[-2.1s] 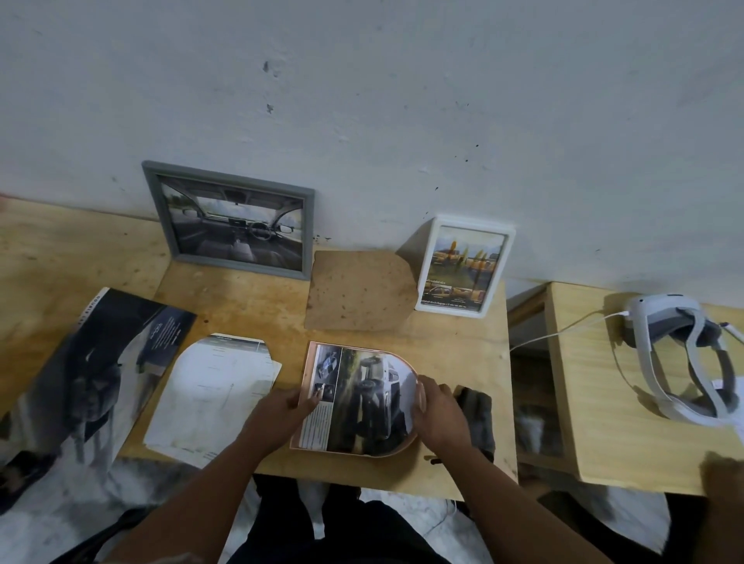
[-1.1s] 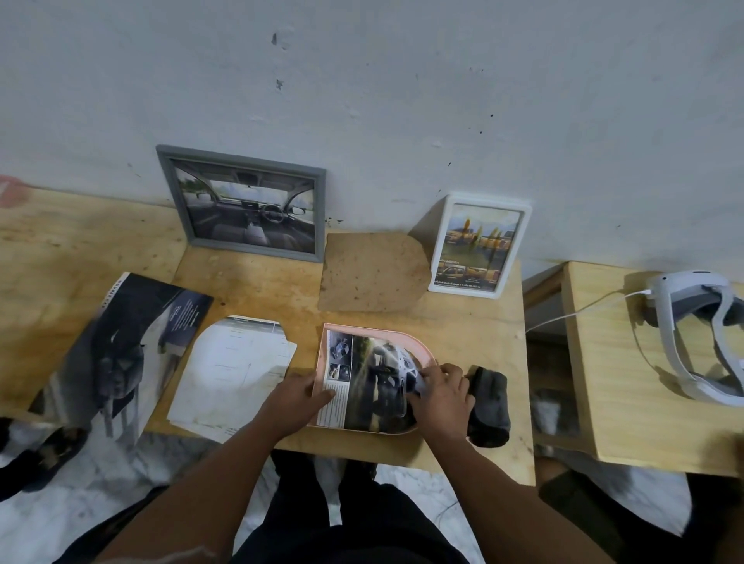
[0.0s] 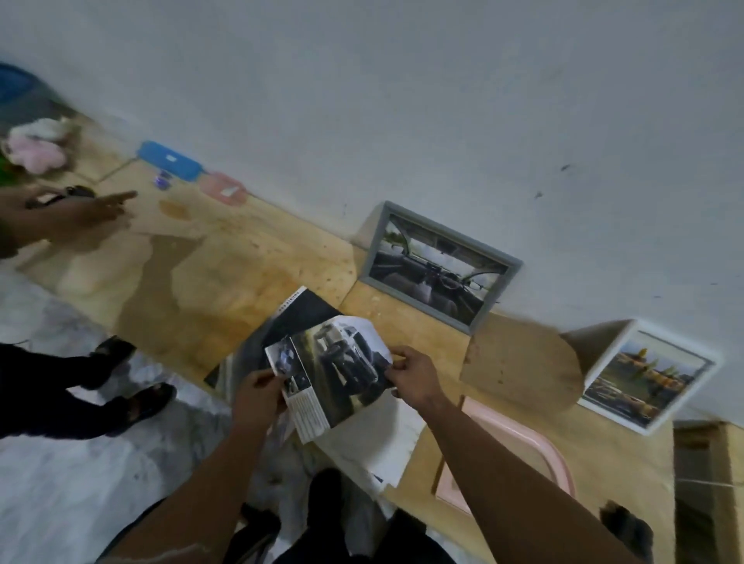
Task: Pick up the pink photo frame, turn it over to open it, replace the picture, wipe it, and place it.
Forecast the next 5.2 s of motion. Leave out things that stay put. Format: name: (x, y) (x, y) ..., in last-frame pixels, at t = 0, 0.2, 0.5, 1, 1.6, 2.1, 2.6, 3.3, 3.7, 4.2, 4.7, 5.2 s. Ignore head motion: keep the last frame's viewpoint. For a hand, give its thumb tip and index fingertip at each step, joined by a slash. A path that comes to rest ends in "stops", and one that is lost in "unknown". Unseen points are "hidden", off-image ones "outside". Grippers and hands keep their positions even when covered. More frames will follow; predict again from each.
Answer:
arched white-SUV picture: (329, 374) (292, 373) (276, 374) (279, 364) stops
arched dark-pickup picture with white back: (374, 433) (374, 433) (374, 433) (374, 433) (423, 415) (509, 479) (505, 471) (502, 469) (510, 469) (508, 502) hidden hidden
arched brown backing board: (521, 363) (521, 363) (521, 363) (521, 363) (521, 363) (521, 363) (521, 363) (523, 363) (539, 367) (541, 449) (514, 471) (506, 472)
left hand: (285, 377)/(285, 381) (251, 380)/(251, 386) (233, 393)/(224, 395) (301, 417)/(303, 387) (392, 380)/(388, 389) (481, 459)/(464, 428) (478, 469)/(461, 434) (460, 478)/(453, 451) (469, 483)/(474, 431) (468, 472)/(464, 430) (473, 476)/(468, 430) (475, 480)/(466, 434)
right hand: (380, 364)/(385, 354) (334, 348)/(337, 347) (352, 369)/(347, 349) (389, 417)/(412, 368) (463, 415)/(467, 412) (561, 520)/(563, 519) (544, 507)/(565, 506) (563, 408)/(561, 406) (592, 414)/(586, 404) (613, 500)/(613, 478) (565, 532)/(599, 498) (554, 533)/(588, 502)

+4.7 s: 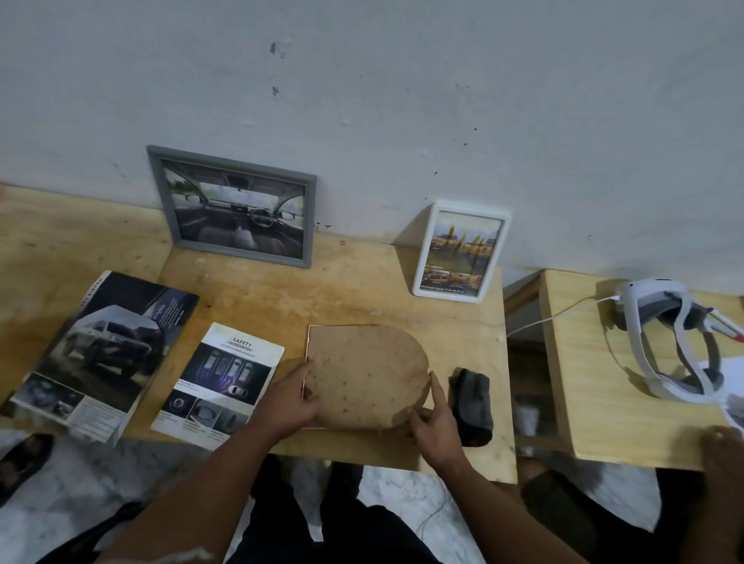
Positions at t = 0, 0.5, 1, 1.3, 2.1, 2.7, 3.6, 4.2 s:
pink arched photo frame: (364, 379) (364, 379) (364, 379) (364, 379) (362, 380) (362, 351) (353, 359) (350, 361)
arched brown backing board: (366, 377) (363, 380) (360, 380) (359, 380) (362, 380) (363, 346) hidden hidden
black folded cloth: (471, 407) (471, 407) (471, 407) (471, 407) (471, 407) (471, 407) (464, 392) (378, 374)
left hand: (318, 397)/(312, 357) (322, 400)/(314, 362) (325, 430)/(314, 372) (312, 425)/(309, 382) (335, 440)/(327, 386) (335, 376)/(330, 355) (317, 388)/(313, 381) (324, 400)/(306, 341)
right hand: (406, 411)/(434, 371) (404, 415)/(432, 377) (404, 414)/(407, 372) (403, 416)/(406, 371) (417, 387)/(430, 371) (444, 353)/(438, 338) (468, 399)/(455, 392) (379, 366)/(374, 379)

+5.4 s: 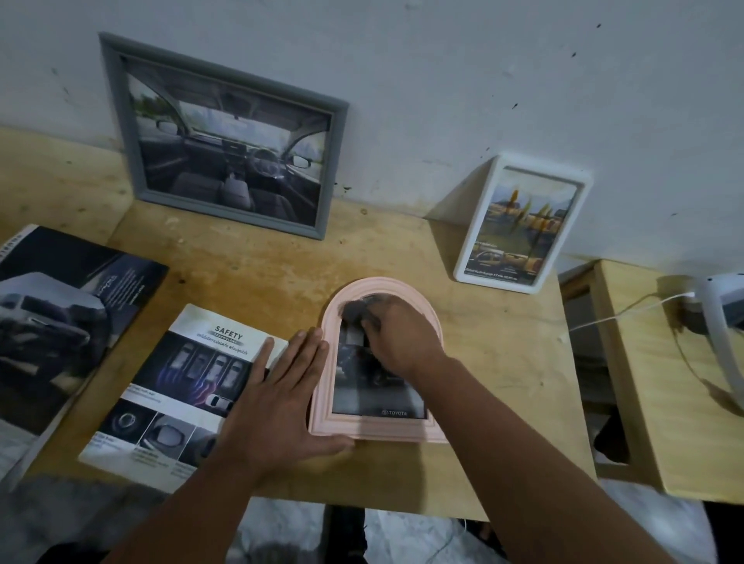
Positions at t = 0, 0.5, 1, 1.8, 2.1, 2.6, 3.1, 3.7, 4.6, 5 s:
black folded cloth: (363, 314) (374, 306) (367, 368) (385, 337) (373, 389) (379, 384) (385, 353) (399, 403) (353, 357) (380, 323)
right hand: (367, 320)/(366, 319) (378, 309)/(378, 312) (378, 365)/(386, 376) (393, 343)/(394, 344) (386, 399)/(390, 410) (398, 397)/(403, 408) (394, 362)/(392, 362) (407, 406)/(404, 402) (357, 379)/(350, 364) (387, 335)/(376, 325)

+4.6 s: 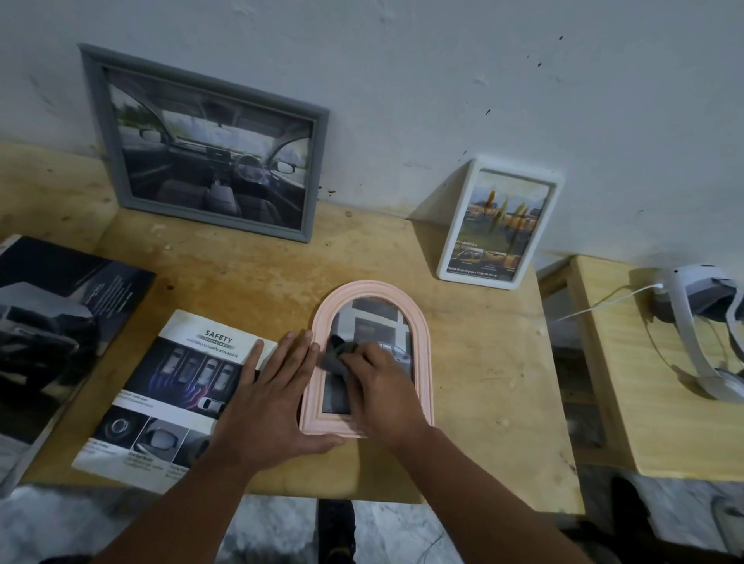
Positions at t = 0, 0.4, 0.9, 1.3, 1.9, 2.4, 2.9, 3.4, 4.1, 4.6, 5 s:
pink arched photo frame: (369, 359) (369, 359) (369, 359) (369, 359) (369, 359) (369, 359) (369, 359) (369, 359) (366, 377) (369, 274) (387, 209)
arched dark-pickup picture with white back: (369, 356) (369, 356) (369, 356) (369, 356) (369, 356) (369, 356) (369, 356) (369, 356) (365, 374) (369, 274) (386, 211)
black folded cloth: (341, 356) (364, 320) (383, 368) (359, 406) (370, 313) (399, 377) (473, 409) (468, 416) (471, 424) stops
left hand: (341, 439)/(313, 347) (341, 440)/(313, 346) (341, 443)/(315, 347) (341, 443)/(315, 348) (340, 443)/(315, 348) (342, 443)/(315, 350) (341, 443)/(314, 348) (366, 420)/(318, 338) (358, 351)/(338, 353) (357, 241)/(334, 257) (368, 201)/(335, 180)
right hand: (346, 378)/(339, 363) (373, 333)/(363, 324) (401, 367)/(389, 356) (374, 406)/(367, 395) (383, 323)/(376, 312) (415, 365)/(401, 360) (477, 415)/(512, 379) (479, 385)/(488, 353) (420, 386)/(416, 384) (416, 276)/(428, 271) (433, 219)/(433, 215)

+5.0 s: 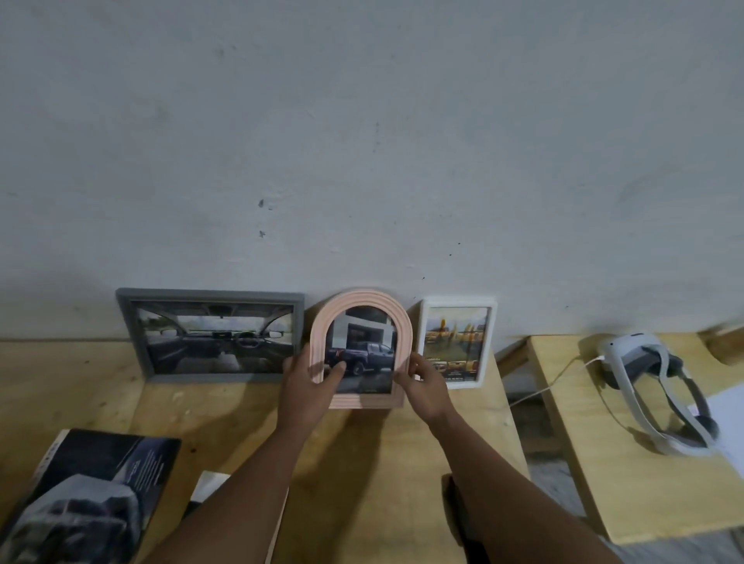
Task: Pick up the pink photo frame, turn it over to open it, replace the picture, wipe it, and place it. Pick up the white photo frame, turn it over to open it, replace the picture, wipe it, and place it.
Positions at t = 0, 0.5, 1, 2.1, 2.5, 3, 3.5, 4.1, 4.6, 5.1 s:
white rectangular photo frame: (456, 342) (456, 342) (455, 343) (420, 424) (401, 449) (381, 496) stops
rectangular brown backing board with stand: hidden hidden hidden hidden (401, 441) (381, 496) stops
double-sided landscape and truck picture: (456, 343) (456, 343) (454, 344) (420, 424) hidden hidden hidden hidden hidden hidden
left hand: (342, 365)/(315, 344) (361, 385)/(343, 364) (449, 385)/(425, 354) (383, 433)/(390, 433) (382, 481)/(381, 458) outside/(376, 541) (357, 562)/(317, 492) (352, 553)/(311, 487) (350, 551)/(314, 481) (352, 553)/(315, 482)
right hand: (395, 369)/(395, 362) (402, 385)/(405, 372) (486, 336)/(502, 325) (465, 436)/(454, 432) (471, 416)/(457, 429) (442, 484)/(440, 497) (419, 484)/(420, 453) (410, 489)/(420, 445) (413, 484)/(424, 436) (415, 483)/(426, 441)

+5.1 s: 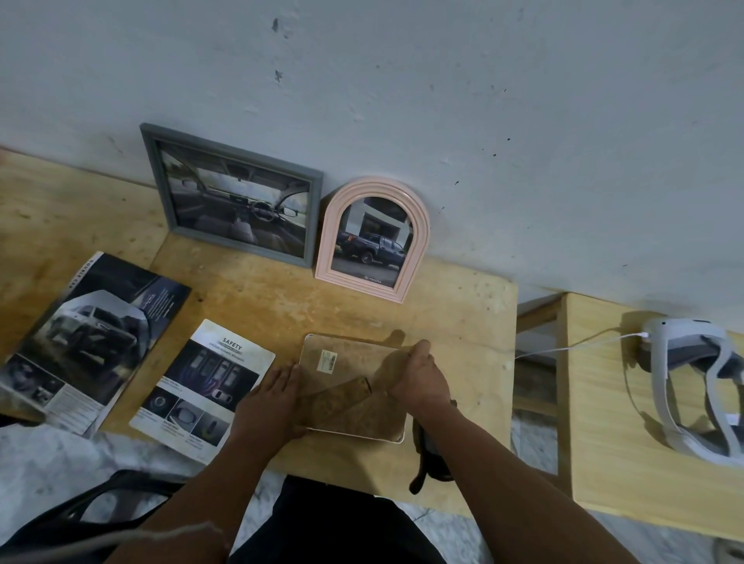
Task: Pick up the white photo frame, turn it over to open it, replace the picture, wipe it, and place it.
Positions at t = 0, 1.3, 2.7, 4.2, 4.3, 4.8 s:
rectangular brown backing board with stand: (351, 387) (475, 321) (466, 325) stops
double-sided landscape and truck picture: hidden (354, 388) (349, 389) (68, 375) (49, 374) (57, 368)
left hand: (316, 424)/(298, 357) (314, 426)/(298, 358) (314, 429)/(294, 362) (43, 419)/(35, 425) (28, 419)/(3, 441) (104, 417)/(89, 392)
right hand: (391, 388)/(413, 355) (522, 317)/(538, 313) (371, 404)/(410, 360) (156, 366)/(150, 352) (145, 359)/(138, 342) (223, 393)/(246, 342)

